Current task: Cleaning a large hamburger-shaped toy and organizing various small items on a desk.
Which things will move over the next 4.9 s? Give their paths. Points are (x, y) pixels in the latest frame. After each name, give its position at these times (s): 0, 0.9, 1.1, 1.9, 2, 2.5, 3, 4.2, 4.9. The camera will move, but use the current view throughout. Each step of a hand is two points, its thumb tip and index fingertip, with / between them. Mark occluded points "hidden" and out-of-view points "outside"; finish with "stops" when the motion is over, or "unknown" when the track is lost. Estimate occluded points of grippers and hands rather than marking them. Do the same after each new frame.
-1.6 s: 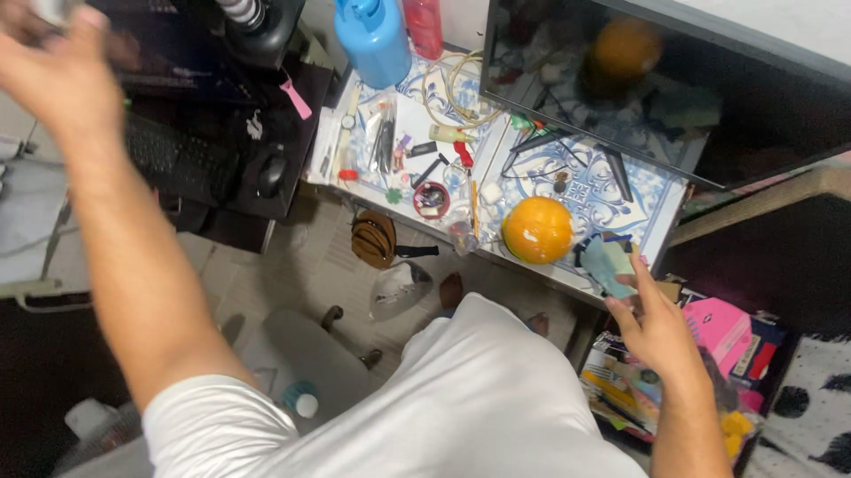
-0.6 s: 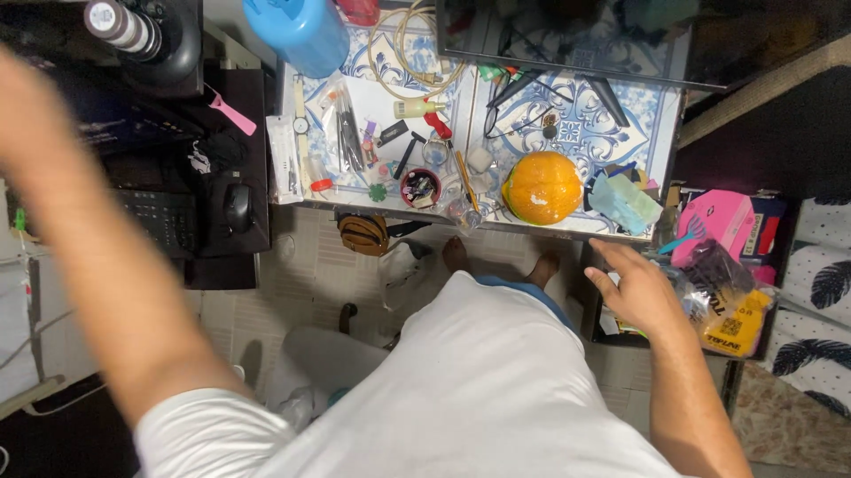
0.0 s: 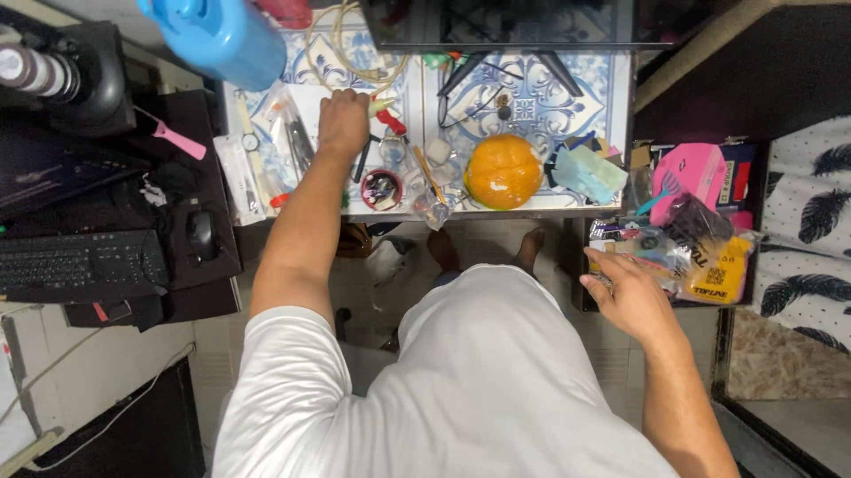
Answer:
pale yellow-green squeeze bottle: (379, 105) (319, 204) (308, 222) (352, 228) (358, 221) (348, 253) (411, 229) (426, 217) (409, 210)
large hamburger toy: (504, 171) (504, 171) (504, 171) (504, 171) (504, 171) (504, 171) (508, 187) (551, 191) (551, 191)
light blue patchwork cleaning cloth: (589, 171) (589, 171) (589, 171) (589, 171) (589, 171) (589, 171) (589, 171) (582, 176) (623, 173)
clear packet with flag-patterned trinket: (433, 204) (433, 204) (433, 204) (433, 204) (433, 204) (433, 204) (431, 215) (409, 179) (449, 185)
left hand: (358, 114)/(365, 105) (322, 215)/(300, 188) (315, 222)/(294, 209) (369, 213)/(369, 222) (377, 212)/(378, 220) (349, 223)/(355, 225) (430, 221)/(405, 222) (403, 187)/(402, 185) (449, 205)/(447, 202)
right hand: (582, 280)/(587, 247) (604, 270)/(600, 237) (610, 272)/(603, 239) (597, 282)/(592, 248) (597, 286)/(592, 253) (600, 288)/(597, 255) (523, 252)/(523, 207) (584, 217)/(590, 189) (627, 205)/(643, 187)

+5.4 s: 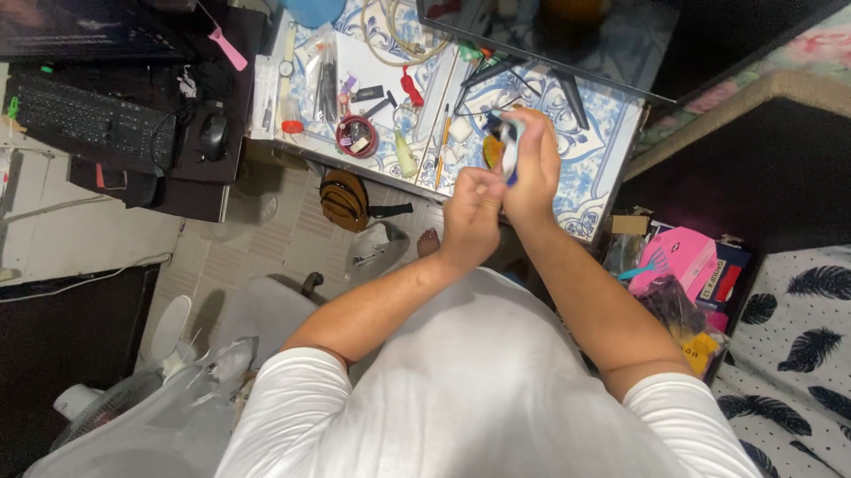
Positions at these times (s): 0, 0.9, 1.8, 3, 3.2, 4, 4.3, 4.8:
light blue patchwork cleaning cloth: (505, 143) (456, 128) (477, 107) (594, 192) (582, 197) (574, 192) (577, 195) (562, 216)
clear packet with flag-patterned trinket: (448, 161) (433, 166) (414, 158) (338, 160) (317, 126) (353, 129) (352, 127) (363, 249)
left hand: (496, 186)/(496, 181) (407, 163)/(413, 161) (388, 138)/(421, 123) (333, 146)/(330, 142) (325, 132)/(313, 119) (360, 137)/(345, 129) (362, 138)/(346, 129) (373, 272)/(378, 277)
right hand: (539, 124)/(509, 116) (479, 99)/(461, 108) (507, 88)/(481, 81) (618, 168)/(614, 177) (613, 165)/(610, 167) (589, 203)/(595, 205) (589, 209)/(594, 208) (461, 271)/(459, 252)

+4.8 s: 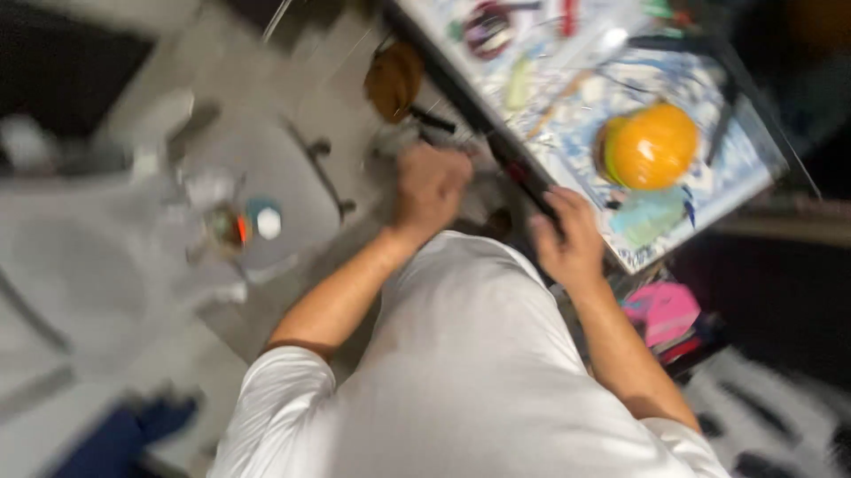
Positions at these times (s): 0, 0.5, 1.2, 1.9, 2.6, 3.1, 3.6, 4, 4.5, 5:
clear packet with flag-patterned trinket: (433, 141) (379, 265) (381, 237) (274, 254) (282, 305) (305, 320) hidden hidden hidden hidden
small woven basket of trinkets: (223, 228) (223, 228) (264, 229) (303, 204) (320, 233) (327, 253) (283, 250) (231, 255) (176, 171) (170, 170)
left hand: (459, 170)/(462, 177) (319, 271)/(316, 267) (247, 231)/(246, 230) (233, 218)/(243, 246) (229, 290)/(236, 312) (251, 305)/(273, 309) (236, 291)/(245, 288) (199, 265)/(205, 262) (136, 177)/(142, 178) (151, 172)/(147, 164)
right hand: (537, 219)/(549, 199) (383, 270)/(382, 265) (386, 239)/(389, 234) (293, 259)/(281, 244) (294, 312)/(292, 299) (321, 340)/(302, 327) (361, 311)/(357, 292) (446, 344)/(453, 333) (395, 386)/(407, 378) (388, 384)/(400, 375)

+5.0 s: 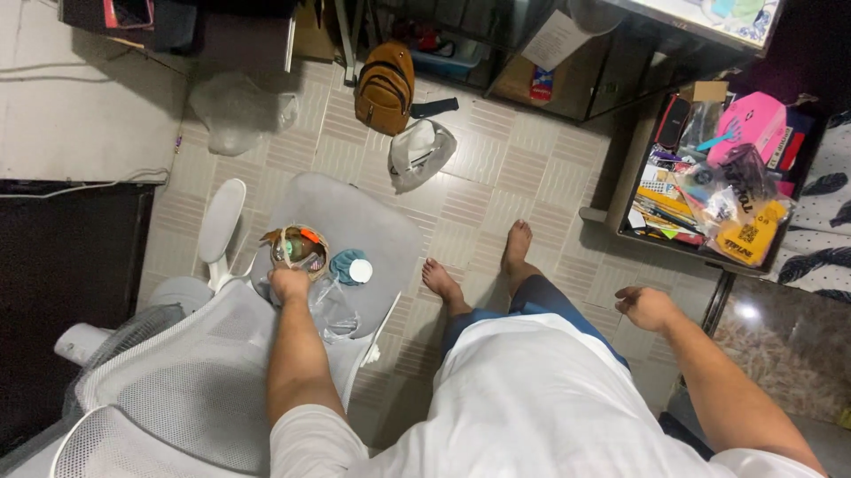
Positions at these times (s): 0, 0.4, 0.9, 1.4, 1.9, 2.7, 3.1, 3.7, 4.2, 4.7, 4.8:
small woven basket of trinkets: (296, 252) (306, 268) stops
small white paper wrapper: hidden hidden hidden hidden hidden outside outside outside outside (609, 1) (611, 5)
left hand: (297, 249)/(287, 246) (364, 255)/(348, 250) (429, 80)/(425, 72) outside outside outside outside outside outside outside (604, 6)/(595, 5)
right hand: (618, 306)/(617, 294) (633, 270)/(634, 262) (687, 229)/(681, 233) (662, 239)/(652, 233) (650, 174)/(650, 175) outside outside outside outside outside outside

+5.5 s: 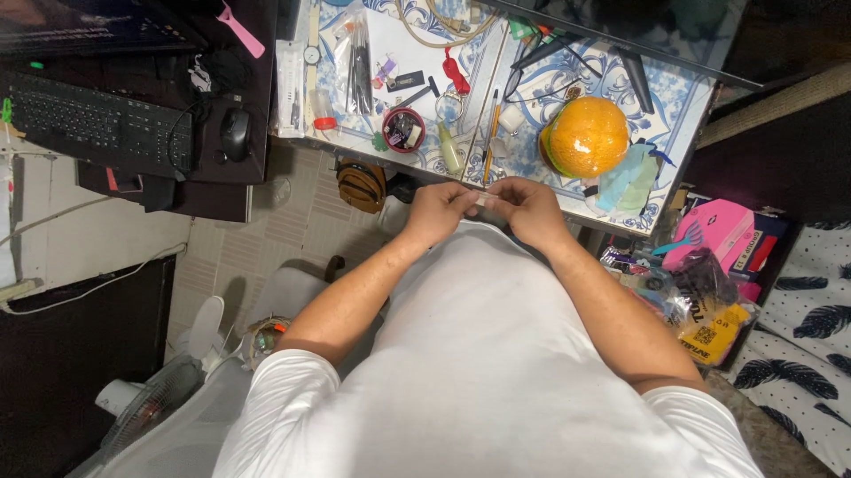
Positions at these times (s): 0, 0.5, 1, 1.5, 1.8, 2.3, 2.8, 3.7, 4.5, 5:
small razor blade: (491, 200) (536, 194) (585, 186) stops
black razor: (419, 92) (419, 92) (419, 92) (419, 92) (419, 92) (430, 73) (423, 70) (524, 169) hidden hidden
left hand: (474, 194)/(476, 198) (421, 179)/(416, 176) (434, 185)/(430, 182) (432, 174)/(428, 174) (413, 103)/(408, 103) (430, 92)/(423, 81) (426, 77)/(431, 64) (536, 188)/(526, 178) (499, 195)/(495, 186) (494, 197)/(488, 187)
right hand: (488, 204)/(489, 197) (552, 207)/(554, 204) (583, 209)/(584, 196) (627, 189)/(637, 181) (632, 187)/(638, 183) (632, 192)/(638, 186) (633, 189)/(638, 184) (561, 204)/(572, 184) unknown

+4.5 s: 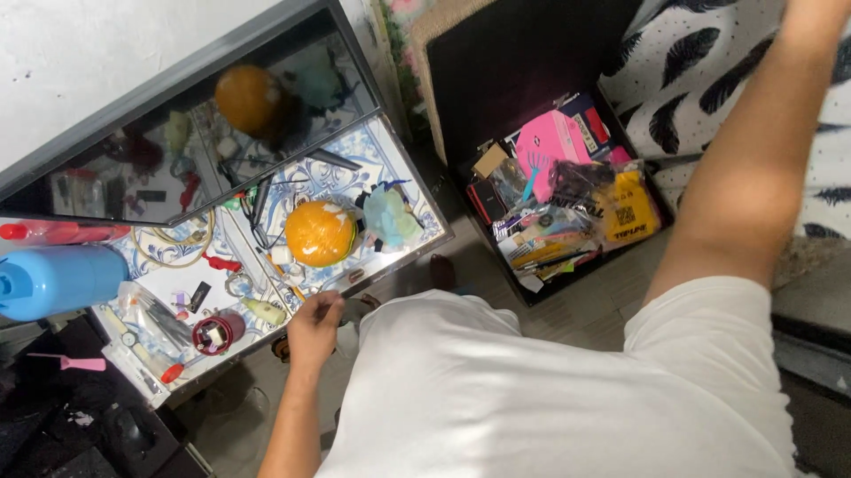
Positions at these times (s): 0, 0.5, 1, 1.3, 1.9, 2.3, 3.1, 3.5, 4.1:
small white paper wrapper: hidden hidden hidden hidden (276, 371) (265, 373) (242, 378) (215, 375) hidden
shiny metal ring-shaped band: (239, 284) (239, 284) (239, 284) (239, 284) (239, 284) (239, 284) (161, 317) (148, 330) (145, 364)
left hand: (340, 301)/(337, 295) (340, 305)/(334, 300) (354, 301)/(350, 297) (324, 315)/(317, 309) (280, 377)/(275, 365) (255, 395)/(252, 385) (242, 377)/(240, 369) (219, 370)/(210, 362) (235, 333)/(227, 320)

